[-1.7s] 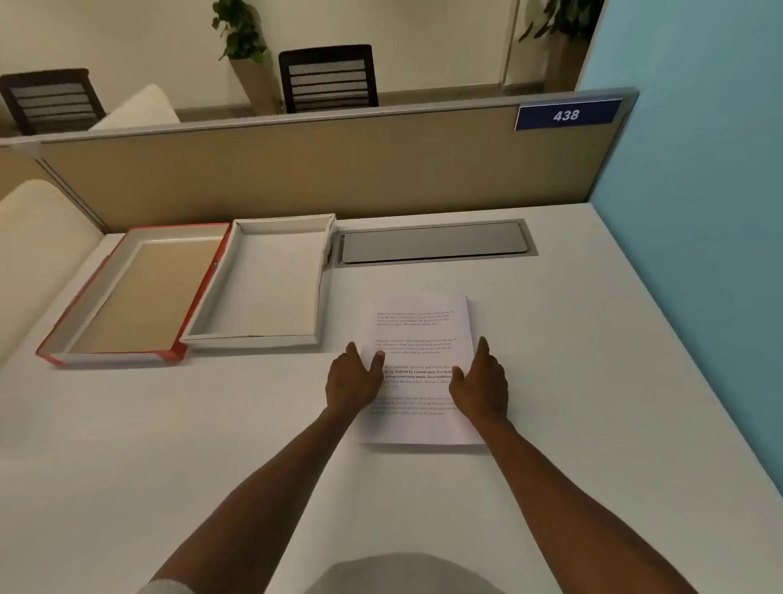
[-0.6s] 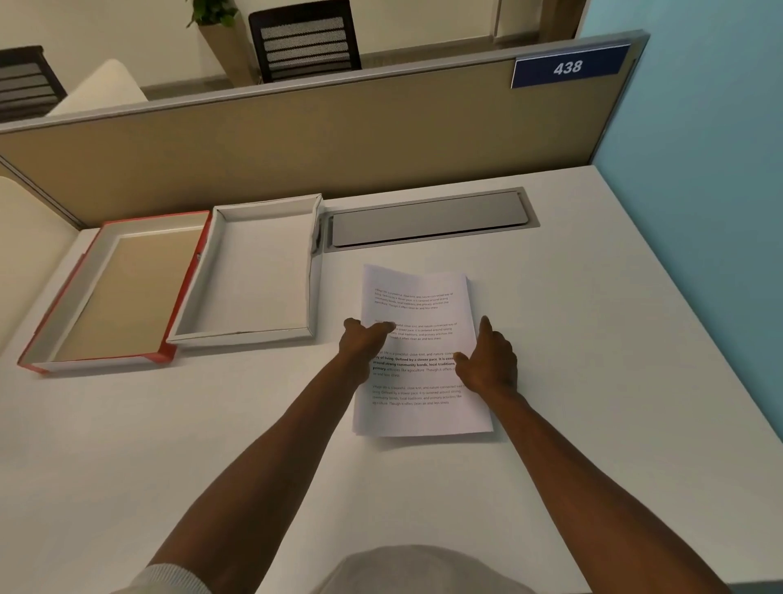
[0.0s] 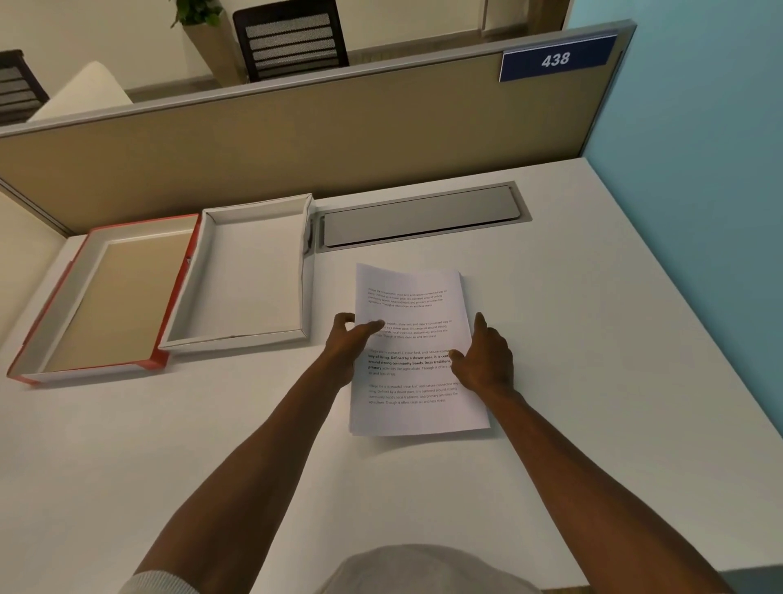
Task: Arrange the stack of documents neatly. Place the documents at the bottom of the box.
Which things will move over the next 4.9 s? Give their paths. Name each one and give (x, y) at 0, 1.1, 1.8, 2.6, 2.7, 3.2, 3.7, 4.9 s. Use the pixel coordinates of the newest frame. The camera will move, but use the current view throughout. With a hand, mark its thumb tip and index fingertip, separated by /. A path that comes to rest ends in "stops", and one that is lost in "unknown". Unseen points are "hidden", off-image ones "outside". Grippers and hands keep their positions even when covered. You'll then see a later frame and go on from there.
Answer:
stack of printed documents: (414, 347) (414, 339) (412, 321) (416, 330) (414, 333) (413, 335) (404, 343) (221, 256)
left hand: (383, 324)/(361, 319) (375, 302)/(370, 292) (367, 309)/(341, 280) (368, 344)/(358, 320) (368, 349)/(358, 325) (356, 358)/(354, 331) (346, 360)/(348, 334) (198, 253)/(194, 261)
right hand: (449, 354)/(481, 316) (456, 297)/(473, 297) (461, 307)/(481, 281) (457, 327)/(474, 299) (454, 331)/(472, 302) (465, 350)/(470, 326) (460, 356)/(467, 338) (263, 246)/(276, 251)

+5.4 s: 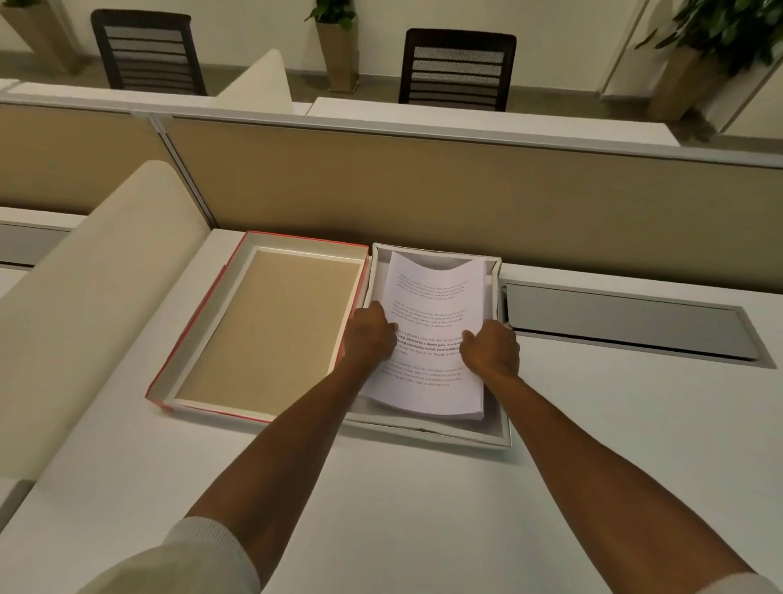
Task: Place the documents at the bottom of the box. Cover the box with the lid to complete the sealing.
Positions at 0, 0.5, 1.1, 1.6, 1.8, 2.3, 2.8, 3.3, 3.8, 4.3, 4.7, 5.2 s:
stack of printed documents: (431, 331) (433, 339) (432, 336) (421, 350) (421, 350) (421, 350) (421, 350) (421, 350) (421, 350) (421, 350) (421, 350) hidden
orange-edged box lid: (272, 326) (272, 326) (272, 326) (272, 326) (272, 326) (274, 330) (267, 320) (269, 282) (332, 265) (365, 266) (402, 280) (424, 304)
left hand: (396, 326)/(381, 313) (406, 322)/(393, 309) (413, 354)/(388, 324) (360, 383)/(341, 345) (289, 398)/(257, 372) (234, 411)/(214, 419) (221, 384)/(183, 387) (253, 342)/(192, 319) (331, 346)/(284, 299) (374, 368)/(350, 305) (317, 336)/(313, 339) (344, 363)/(338, 336)
right hand: (463, 334)/(475, 338) (461, 349)/(473, 331) (449, 387)/(464, 377) (401, 405)/(417, 379) (367, 425)/(380, 392) (363, 436)/(376, 400) (361, 416)/(376, 385) (389, 324)/(395, 309) (349, 155)/(366, 194) (388, 246)/(411, 238) (491, 329)/(489, 306) (511, 371)/(509, 345)

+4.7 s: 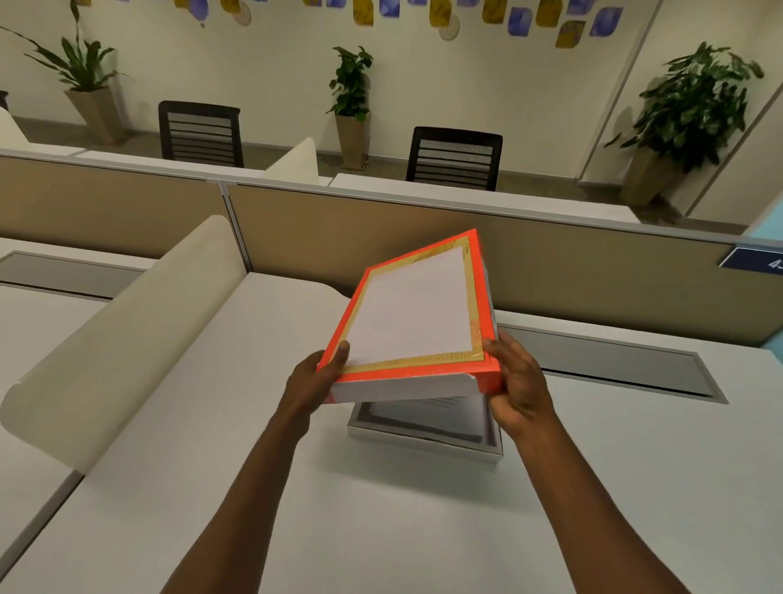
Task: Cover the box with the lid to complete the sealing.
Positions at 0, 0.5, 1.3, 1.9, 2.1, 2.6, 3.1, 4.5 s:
orange-edged box lid: (412, 312) (429, 335) (433, 349) (431, 354) stops
left hand: (350, 344)/(341, 353) (367, 372)/(360, 353) (381, 383)/(363, 360) (378, 385)/(361, 363) (376, 389)/(361, 368) (374, 392)/(362, 377) (375, 383)/(363, 367) (391, 390)/(375, 361)
right hand: (483, 340)/(481, 327) (500, 383)/(499, 364) (491, 399)/(502, 373) (488, 402)/(501, 380) (489, 407)/(502, 384) (487, 412)/(502, 390) (484, 402)/(497, 377) (459, 409)/(479, 387)

